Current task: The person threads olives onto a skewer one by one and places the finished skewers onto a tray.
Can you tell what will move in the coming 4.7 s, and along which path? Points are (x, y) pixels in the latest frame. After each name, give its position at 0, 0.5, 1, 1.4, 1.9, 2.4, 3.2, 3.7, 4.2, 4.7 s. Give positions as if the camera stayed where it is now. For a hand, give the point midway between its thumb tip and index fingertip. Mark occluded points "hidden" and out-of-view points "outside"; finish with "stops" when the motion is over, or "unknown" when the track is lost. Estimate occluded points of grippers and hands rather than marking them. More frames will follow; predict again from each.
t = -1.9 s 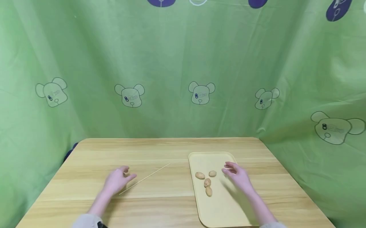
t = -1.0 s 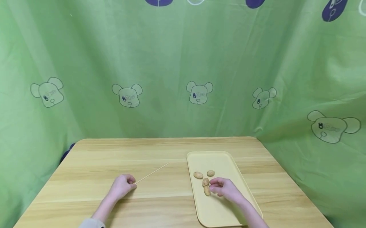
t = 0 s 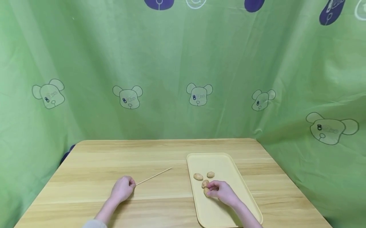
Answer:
thin wooden skewer: (146, 180) (147, 177) (153, 177) (161, 179) (166, 183) (169, 184) (171, 183) stops
tan oval olive: (206, 192) (207, 192) (207, 187) (207, 183) (206, 182) (205, 182) stops
left hand: (144, 184) (145, 181) (150, 180) (155, 182) (156, 186) (157, 185) (159, 185) stops
right hand: (215, 189) (216, 188) (216, 184) (216, 180) (214, 181) stops

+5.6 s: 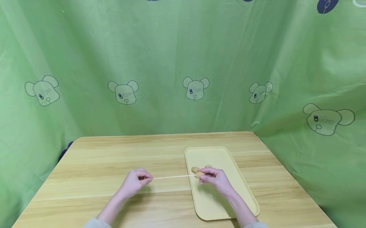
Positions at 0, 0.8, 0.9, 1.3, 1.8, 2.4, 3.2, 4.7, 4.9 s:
thin wooden skewer: (173, 177) (172, 175) (172, 175) (173, 176) (173, 175) (175, 172) (180, 172) (184, 171) (185, 171)
tan oval olive: (200, 174) (203, 173) (204, 173) (205, 173) (204, 173) (203, 171) (200, 170) (192, 169) (191, 170)
left hand: (162, 179) (163, 177) (162, 176) (164, 176) (162, 176) (164, 174) (168, 173) (173, 172) (174, 172)
right hand: (208, 174) (212, 173) (213, 172) (213, 172) (212, 172) (211, 171) (209, 169) (200, 169) (199, 168)

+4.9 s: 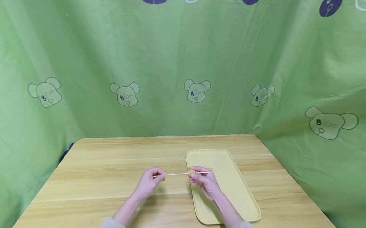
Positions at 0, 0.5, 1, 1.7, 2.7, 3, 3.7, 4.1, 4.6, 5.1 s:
tan oval olive: (192, 172) (189, 173) (188, 171) (185, 171) (181, 174) (179, 175) (175, 174) (173, 174) (171, 174) (170, 174)
right hand: (199, 171) (197, 171) (197, 170) (193, 170) (188, 173) (188, 174) (199, 168) (212, 168) (215, 175) (214, 177)

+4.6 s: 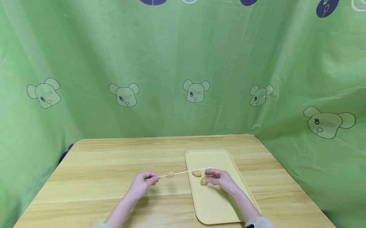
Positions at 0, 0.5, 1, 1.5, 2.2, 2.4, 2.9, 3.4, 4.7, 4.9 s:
thin wooden skewer: (180, 173) (178, 173) (178, 175) (176, 175) (173, 179) stops
tan oval olive: (170, 174) (169, 175) (169, 176) (168, 177) (164, 180) stops
tan oval olive: (204, 181) (204, 181) (204, 182) (205, 180) (207, 175) (209, 175) (209, 174) (209, 173) (205, 174) (205, 173)
left hand: (169, 176) (168, 177) (167, 178) (166, 179) (162, 182) stops

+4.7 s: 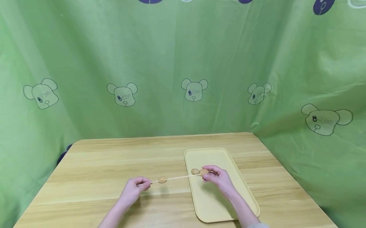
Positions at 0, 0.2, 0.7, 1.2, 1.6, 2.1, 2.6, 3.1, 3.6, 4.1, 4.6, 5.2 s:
thin wooden skewer: (172, 179) (172, 179) (174, 178) (177, 178) (177, 178) (176, 178) (175, 177) (178, 176) (180, 175) stops
tan oval olive: (162, 180) (162, 180) (165, 180) (168, 179) (168, 180) (167, 179) (166, 179) (169, 177) (171, 177) (173, 176) stops
tan oval olive: (204, 172) (204, 172) (203, 172) (203, 172) (203, 173) (202, 172) (198, 172) (196, 172) (195, 172) (192, 172) (189, 173) (187, 174)
left hand: (160, 182) (161, 182) (163, 182) (166, 182) (165, 182) (165, 181) (164, 181) (167, 179) (169, 178) (171, 178) stops
right hand: (212, 172) (212, 171) (211, 171) (211, 172) (211, 173) (211, 172) (206, 172) (205, 171) (203, 171) (201, 171) (199, 172) (196, 173)

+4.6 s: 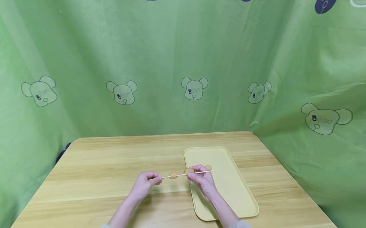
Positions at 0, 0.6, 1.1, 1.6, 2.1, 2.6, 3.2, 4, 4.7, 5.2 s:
thin wooden skewer: (181, 175) (181, 176) (180, 177) (179, 175) (175, 173) (169, 176) (167, 177) stops
tan oval olive: (173, 175) (174, 176) (174, 177) (172, 176) (167, 174) (161, 177) (159, 178) stops
tan oval olive: (189, 172) (187, 172) (186, 174) (184, 173) (178, 171) (172, 174) (170, 175) stops
left hand: (171, 177) (172, 178) (172, 179) (170, 178) (165, 177) (160, 179) (157, 181) stops
right hand: (198, 171) (196, 172) (196, 173) (198, 173) (214, 166) (223, 163) (221, 162) (216, 165) (217, 164) (219, 164)

